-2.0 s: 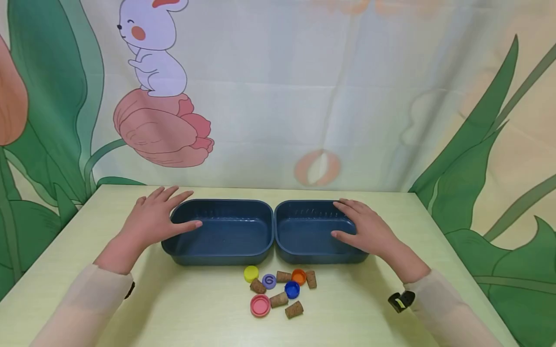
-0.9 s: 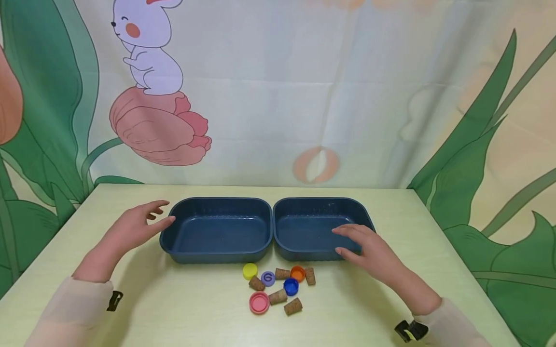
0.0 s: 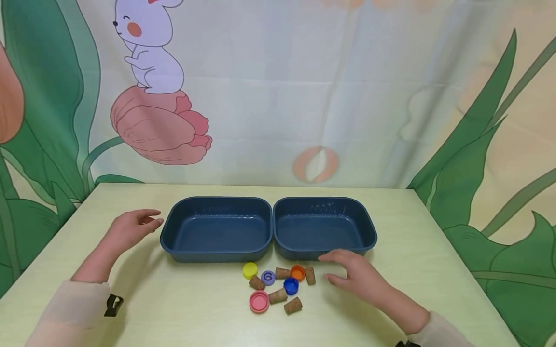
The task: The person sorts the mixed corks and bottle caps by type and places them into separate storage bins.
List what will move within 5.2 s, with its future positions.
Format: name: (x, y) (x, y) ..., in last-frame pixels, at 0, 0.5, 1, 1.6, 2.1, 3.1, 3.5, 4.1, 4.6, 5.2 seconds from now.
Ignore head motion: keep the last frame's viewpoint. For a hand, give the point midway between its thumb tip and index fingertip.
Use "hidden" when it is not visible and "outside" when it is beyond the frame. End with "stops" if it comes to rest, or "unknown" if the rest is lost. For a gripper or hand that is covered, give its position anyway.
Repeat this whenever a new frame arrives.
brown cork: (310, 276) (310, 276) (310, 276) (310, 276) (310, 275) (313, 272) (317, 266) (318, 251) (318, 235) (315, 211)
left hand: (168, 212) (169, 218) (171, 221) stops
right hand: (311, 257) (307, 262) (305, 265) (304, 264) (304, 265) (306, 262) (309, 257) (310, 243) (309, 230) (307, 208)

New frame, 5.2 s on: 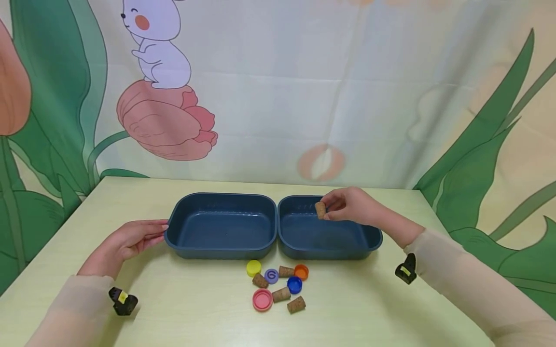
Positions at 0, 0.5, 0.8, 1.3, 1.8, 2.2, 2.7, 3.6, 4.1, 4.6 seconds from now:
brown cork: (321, 210) (316, 203) (313, 202) (307, 201) (300, 205) (297, 209) (296, 214) (296, 219) (294, 222) (295, 224)
right hand: (312, 207) (308, 200) (305, 198) (300, 198) (293, 202) (289, 205) (288, 209) (288, 213) (286, 216) (287, 218)

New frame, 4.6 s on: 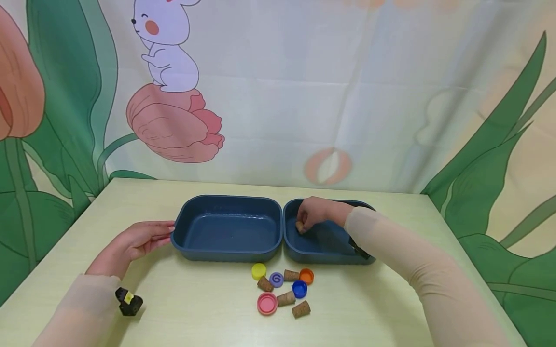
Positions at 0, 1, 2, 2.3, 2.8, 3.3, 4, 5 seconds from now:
orange bottle cap: (306, 277) (306, 277) (306, 277) (306, 277) (306, 277) (306, 277) (307, 275) (322, 276)
right hand: (292, 221) (294, 222) (310, 208) (312, 220) (308, 250) (301, 265) (298, 266) (313, 268)

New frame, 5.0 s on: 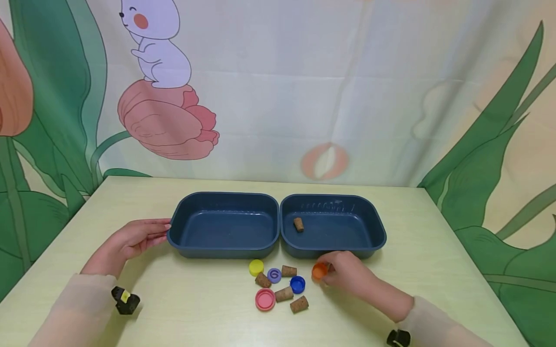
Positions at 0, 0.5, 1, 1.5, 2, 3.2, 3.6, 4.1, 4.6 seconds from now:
orange bottle cap: (320, 271) (326, 267) (332, 251) (329, 231) (316, 208) (293, 185) (279, 188) (264, 187) (249, 186)
right hand: (311, 263) (315, 259) (320, 245) (318, 226) (307, 207) (286, 184) (274, 186) (261, 186) (247, 185)

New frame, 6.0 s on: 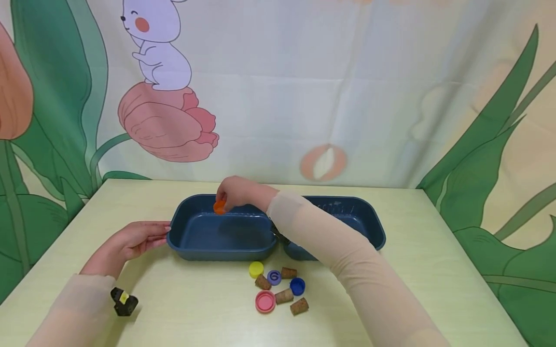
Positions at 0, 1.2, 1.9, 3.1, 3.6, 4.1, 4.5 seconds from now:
orange bottle cap: (220, 206) (218, 220) (219, 228) stops
right hand: (222, 203) (218, 214) (218, 221) (219, 224) (219, 215) (219, 194) (238, 186)

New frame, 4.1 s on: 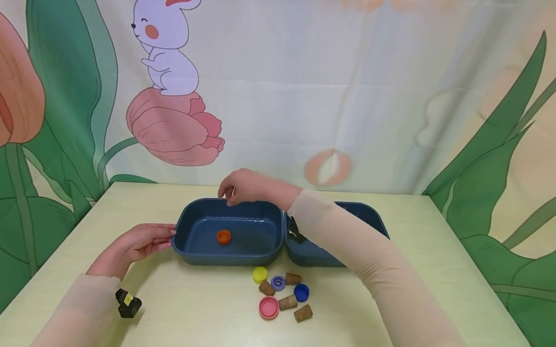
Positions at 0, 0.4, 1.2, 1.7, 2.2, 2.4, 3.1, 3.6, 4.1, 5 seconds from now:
brown cork: (303, 313) (303, 313) (303, 313) (303, 313) (303, 313) (303, 313) (303, 313) (303, 312) (303, 312) (319, 303)
right hand: (224, 198) (243, 190) (286, 219) (301, 245) (301, 277) (300, 286) (299, 295) (299, 296) (298, 296) (312, 288)

